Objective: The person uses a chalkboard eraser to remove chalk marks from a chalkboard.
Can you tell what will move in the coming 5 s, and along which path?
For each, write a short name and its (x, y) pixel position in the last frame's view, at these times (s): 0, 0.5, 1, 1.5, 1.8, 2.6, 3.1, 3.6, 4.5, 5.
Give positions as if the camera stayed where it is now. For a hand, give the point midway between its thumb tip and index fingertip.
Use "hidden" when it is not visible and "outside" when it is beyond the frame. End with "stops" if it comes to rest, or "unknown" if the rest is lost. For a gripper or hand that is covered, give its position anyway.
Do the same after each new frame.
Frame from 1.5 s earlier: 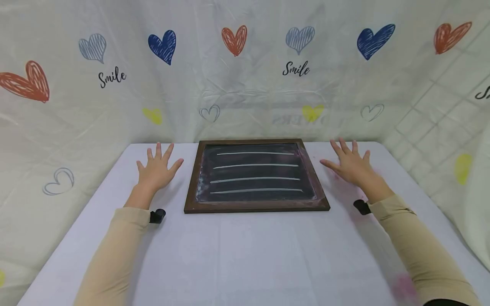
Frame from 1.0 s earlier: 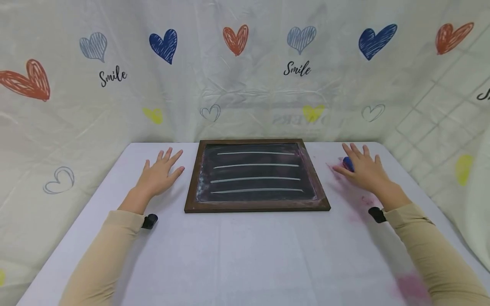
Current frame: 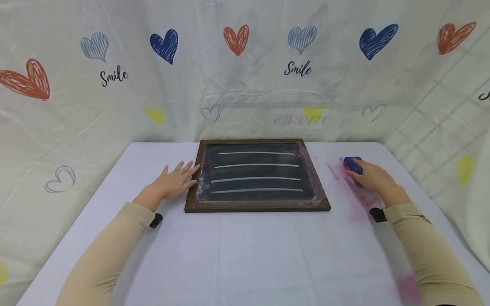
blue chalkboard eraser: (353, 165) (353, 164) (351, 164) (341, 161) (325, 162) (299, 182) (291, 188) (288, 187) (261, 187) (245, 187)
right hand: (358, 165) (361, 165) (360, 165) (350, 163) (333, 163) (306, 184) (301, 190) (297, 191) (270, 192) (252, 192)

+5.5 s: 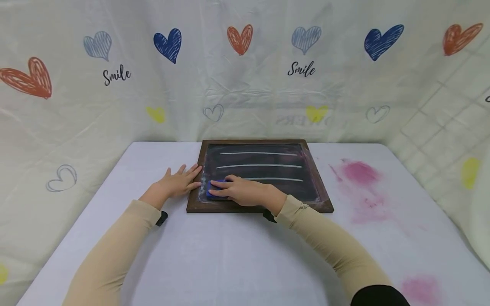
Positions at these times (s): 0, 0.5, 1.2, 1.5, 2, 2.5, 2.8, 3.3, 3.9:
blue chalkboard eraser: (219, 190) (221, 188) (274, 185) (293, 187) (290, 187) (263, 187) (247, 187) (217, 189) (238, 184)
right hand: (226, 196) (229, 194) (283, 190) (302, 192) (300, 192) (272, 192) (257, 192) (228, 194) (247, 190)

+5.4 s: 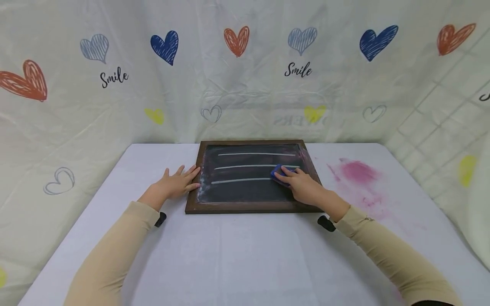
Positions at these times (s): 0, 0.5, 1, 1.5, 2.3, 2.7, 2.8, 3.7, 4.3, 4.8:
blue chalkboard eraser: (284, 175) (258, 173) (230, 175) (213, 179) (253, 176) (280, 175) (284, 174) (263, 174) (227, 176) (241, 177)
right hand: (289, 180) (263, 181) (234, 184) (220, 188) (261, 181) (287, 179) (292, 179) (269, 179) (233, 183) (251, 182)

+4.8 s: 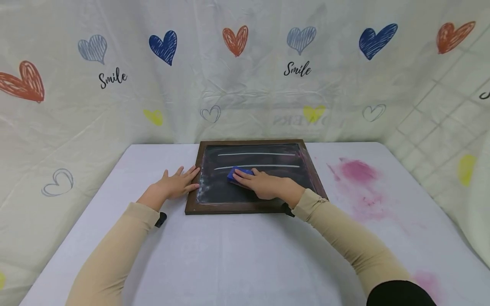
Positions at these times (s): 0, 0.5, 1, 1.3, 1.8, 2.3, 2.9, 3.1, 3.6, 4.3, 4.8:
blue chalkboard eraser: (240, 177) (281, 171) (256, 172) (237, 173) (216, 182) (252, 172) (287, 167) (288, 164) (284, 162) (262, 162) (244, 163)
right hand: (251, 182) (288, 175) (264, 178) (245, 181) (226, 190) (259, 178) (294, 171) (295, 169) (289, 166) (269, 168) (248, 169)

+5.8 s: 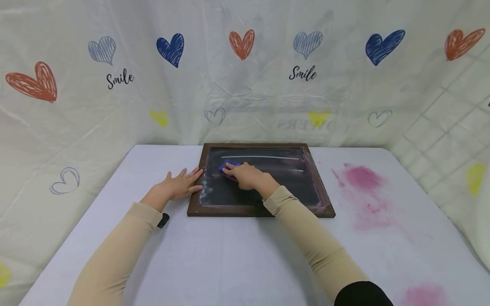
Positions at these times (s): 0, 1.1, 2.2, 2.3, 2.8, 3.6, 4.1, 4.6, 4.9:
blue chalkboard eraser: (230, 170) (288, 164) (273, 180) (276, 176) (286, 159) (276, 178) (276, 170) (280, 155) (283, 152)
right hand: (238, 176) (295, 167) (283, 185) (285, 181) (295, 163) (286, 183) (286, 173) (289, 157) (292, 154)

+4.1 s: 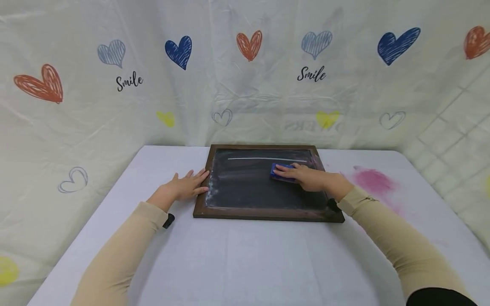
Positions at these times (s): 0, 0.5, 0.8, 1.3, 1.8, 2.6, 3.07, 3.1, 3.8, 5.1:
blue chalkboard eraser: (283, 173) (288, 157) (291, 154) (276, 168) (269, 169) (264, 155) (241, 155) (239, 155) (236, 157) (283, 156)
right hand: (294, 176) (297, 159) (300, 157) (286, 171) (282, 173) (267, 161) (242, 161) (240, 161) (241, 162) (287, 160)

